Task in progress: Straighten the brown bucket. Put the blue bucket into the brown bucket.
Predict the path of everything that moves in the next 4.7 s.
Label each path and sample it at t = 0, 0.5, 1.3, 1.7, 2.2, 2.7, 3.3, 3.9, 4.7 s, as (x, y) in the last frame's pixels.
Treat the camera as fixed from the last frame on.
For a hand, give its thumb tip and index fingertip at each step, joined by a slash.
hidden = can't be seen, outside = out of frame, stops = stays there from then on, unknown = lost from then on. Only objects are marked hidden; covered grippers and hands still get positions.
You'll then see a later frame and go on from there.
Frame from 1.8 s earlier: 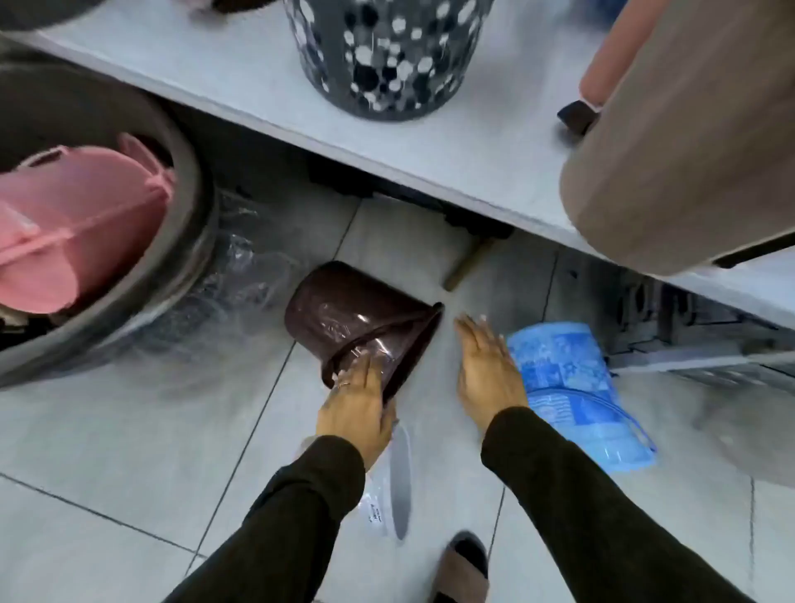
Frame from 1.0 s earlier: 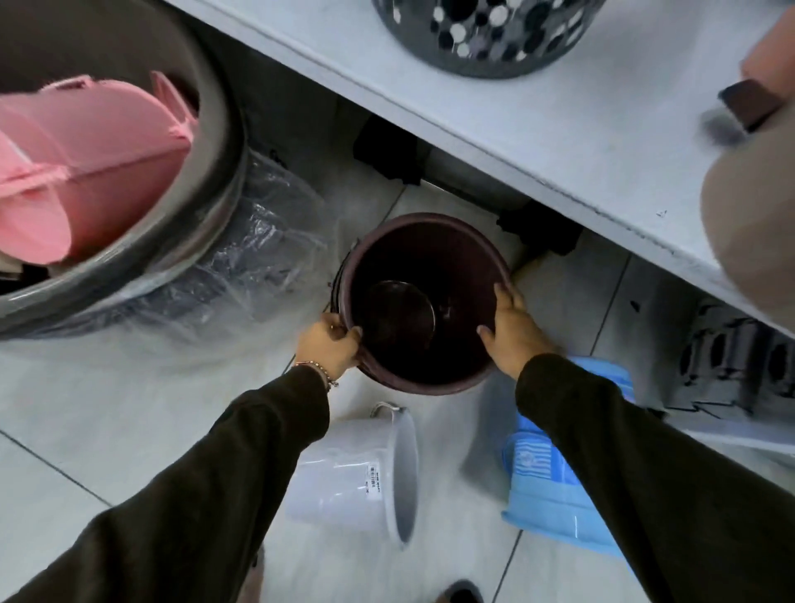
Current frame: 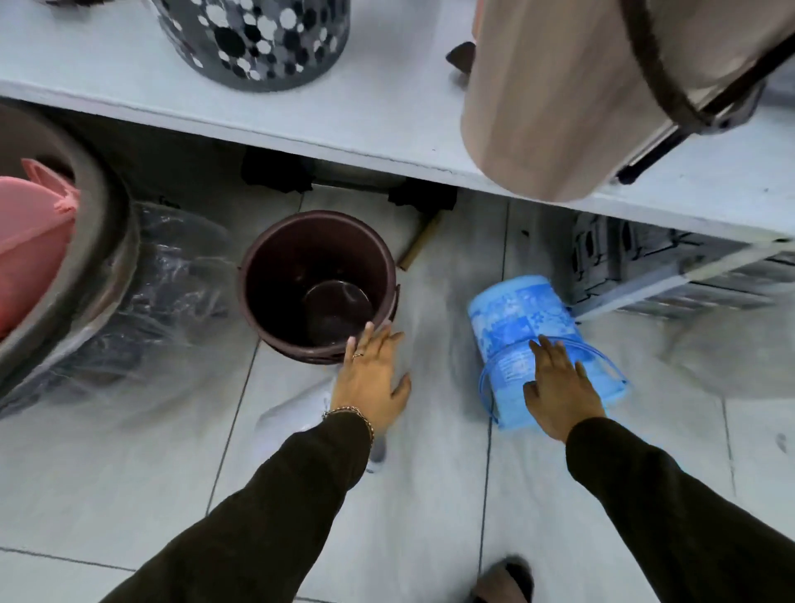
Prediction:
blue bucket: (537, 348) (537, 348) (561, 324) (569, 328) (568, 329) (568, 329) (568, 329) (586, 335) (584, 336)
small white bucket: (304, 423) (304, 423) (304, 423) (304, 423) (334, 434) (398, 468) (414, 507) stops
left hand: (409, 370)/(400, 327) (545, 438)/(535, 408) (542, 361)/(528, 356) (489, 414)/(484, 393) (336, 433)/(345, 434) (312, 556)/(336, 560) (351, 553)/(384, 516) (540, 362)/(503, 334) (405, 440)/(368, 421)
right hand: (531, 381)/(536, 340) (622, 412)/(618, 387) (643, 373)/(645, 343) (603, 398)/(617, 365) (375, 484)/(382, 447) (435, 573)/(427, 571) (485, 550)/(502, 505) (616, 373)/(622, 379) (569, 370)/(575, 350)

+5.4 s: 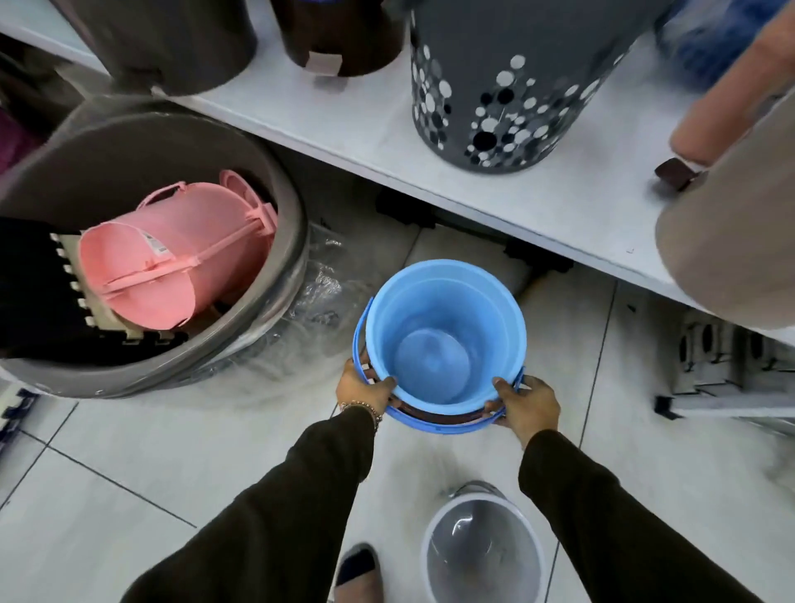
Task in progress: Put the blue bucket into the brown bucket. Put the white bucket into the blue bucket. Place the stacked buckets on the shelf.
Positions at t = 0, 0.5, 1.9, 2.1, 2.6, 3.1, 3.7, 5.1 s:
dark brown bucket: (437, 416) (437, 416) (437, 416) (433, 420) (421, 428) (409, 436) (430, 579) (535, 3)
blue bucket: (443, 339) (497, 590) (497, 590) (497, 590) (497, 590) (439, 379) hidden hidden
small white bucket: (482, 551) (482, 551) (506, 363) (451, 350) (432, 353) (434, 359) (474, 466) outside
left hand: (394, 381)/(375, 366) (422, 444)/(368, 428) (445, 442)/(415, 397) (406, 396)/(385, 368) (392, 352)/(347, 331) (389, 364)/(374, 347) (347, 476)/(305, 412) outside
right hand: (497, 384)/(503, 386) (516, 458)/(528, 449) (590, 441)/(632, 403) (506, 395)/(535, 371) (482, 380)/(509, 380) (488, 389)/(494, 396) (658, 541)/(645, 532) outside

